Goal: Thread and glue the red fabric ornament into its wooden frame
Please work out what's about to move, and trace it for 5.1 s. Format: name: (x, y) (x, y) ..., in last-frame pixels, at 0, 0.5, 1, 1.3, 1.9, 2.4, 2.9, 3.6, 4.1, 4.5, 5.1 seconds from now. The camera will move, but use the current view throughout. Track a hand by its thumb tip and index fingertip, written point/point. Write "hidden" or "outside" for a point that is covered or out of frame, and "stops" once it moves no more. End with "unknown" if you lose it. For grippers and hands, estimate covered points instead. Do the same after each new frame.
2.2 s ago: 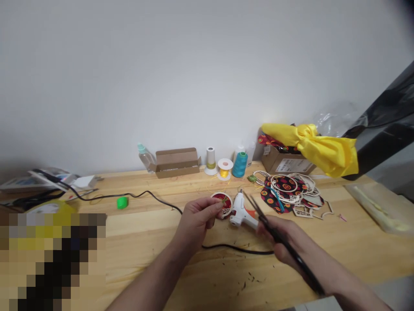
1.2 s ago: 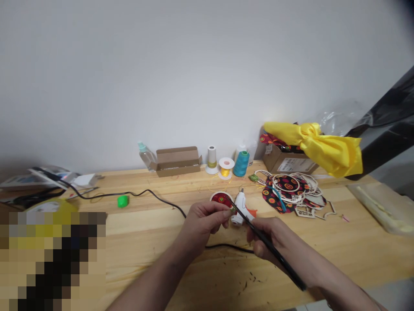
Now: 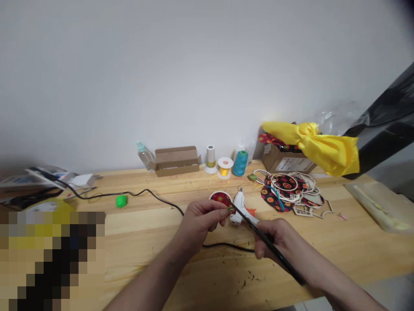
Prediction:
black scissors: (264, 238) (309, 227) (308, 220) stops
white hot glue gun: (243, 211) (243, 211) (243, 211) (243, 211) (242, 209) (268, 178) (252, 194) (244, 196) (243, 198) (243, 199) (228, 212)
gold cord loop: (231, 210) (214, 195) (203, 183) (207, 190) (209, 193) (207, 192) (204, 189) (208, 192) (209, 193) (211, 196) (204, 193)
round wooden lattice frame: (220, 200) (220, 200) (220, 200) (220, 200) (220, 200) (220, 200) (220, 200) (219, 202) (221, 204) (223, 210) (217, 212)
round red fabric ornament: (220, 199) (220, 199) (220, 199) (220, 199) (220, 199) (220, 199) (220, 199) (219, 200) (221, 203) (223, 210) (219, 213)
left hand: (228, 211)/(230, 213) (215, 196)/(215, 199) (204, 185)/(205, 187) (210, 189)/(210, 191) (211, 194)/(211, 194) (209, 193)/(209, 192) (205, 191)/(204, 191) (210, 194)/(211, 194) (212, 195)/(212, 194) (213, 198)/(212, 199) (207, 194)/(205, 194)
right hand: (253, 247)/(261, 255) (304, 228)/(315, 234) (294, 201)/(290, 200) (248, 202)/(249, 201) (244, 220)/(244, 207) (265, 196)/(263, 187) (244, 204)/(240, 198) (240, 208)/(231, 198) (240, 210)/(232, 204) (238, 211)/(236, 204) (226, 228)/(225, 206)

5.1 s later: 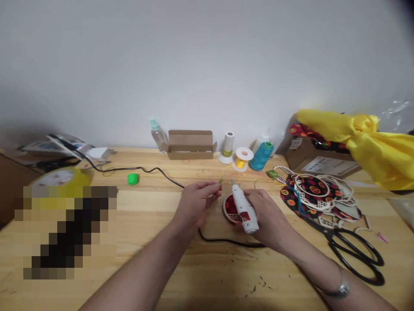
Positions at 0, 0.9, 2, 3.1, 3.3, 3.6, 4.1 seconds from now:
white hot glue gun: (244, 209) (259, 198) (284, 188) (283, 198) (282, 198) (283, 197) (279, 199)
gold cord loop: (219, 184) (223, 187) hidden (237, 190) stops
round wooden lattice frame: (233, 208) (242, 203) (262, 198) stops
left hand: (223, 185)/(220, 185) (225, 188)/(225, 189) (232, 192)/(235, 198) stops
right hand: (238, 224)/(239, 200) (243, 215)/(243, 195) (265, 197)/(265, 193) (268, 203)/(264, 207) (267, 204)/(262, 207) (268, 200)/(263, 204) (264, 203)/(259, 206)

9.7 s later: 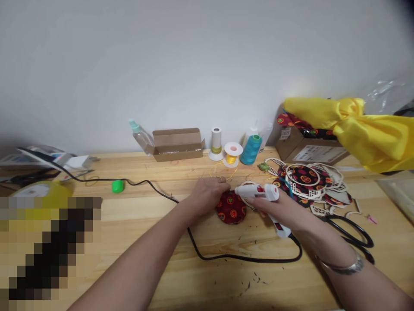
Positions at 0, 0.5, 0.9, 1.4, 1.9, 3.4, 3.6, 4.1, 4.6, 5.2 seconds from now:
white hot glue gun: (263, 194) (262, 195) (263, 196) (265, 194) (264, 195) (263, 195) (264, 196) (265, 195) (260, 212) (224, 274)
right hand: (250, 199)/(254, 204) (249, 201)/(253, 206) (250, 201)/(255, 207) (251, 199)/(254, 205) (250, 200)/(252, 205) (250, 201)/(257, 207) (251, 202)/(258, 208) (250, 200)/(252, 205) (250, 222)/(257, 228) (236, 287)/(231, 264)

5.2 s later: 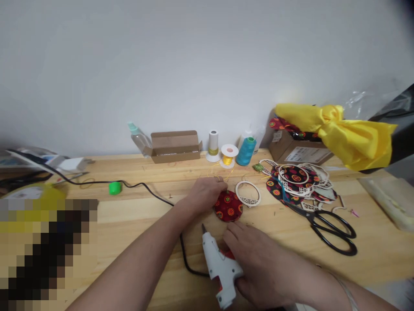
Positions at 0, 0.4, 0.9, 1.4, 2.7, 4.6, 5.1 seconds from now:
round wooden lattice frame: (248, 194) (246, 194) (243, 194) (229, 204) stops
left hand: (221, 191)/(222, 194) (220, 191)/(223, 194) (221, 192)/(223, 194) (222, 192)/(222, 194) (222, 192)/(222, 194) (224, 191)/(230, 190) (224, 190)/(229, 191)
right hand: (235, 279)/(229, 259) (251, 206)/(249, 200) (249, 209)/(247, 207) (237, 219)/(235, 217) (232, 223)/(230, 208) (233, 222)/(227, 185) (233, 221)/(227, 185)

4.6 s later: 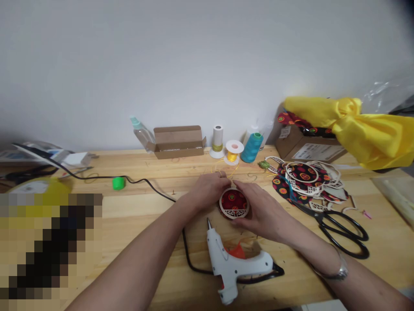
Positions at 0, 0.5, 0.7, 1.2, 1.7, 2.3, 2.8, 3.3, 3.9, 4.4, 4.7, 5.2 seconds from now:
right hand: (237, 221)/(232, 182) (237, 220)/(232, 182) (236, 221)/(231, 185) (235, 221)/(231, 192) (234, 224)/(232, 194) (233, 223)/(232, 194) (231, 224)/(231, 193) (235, 225)/(235, 192) (234, 222)/(235, 194) stops

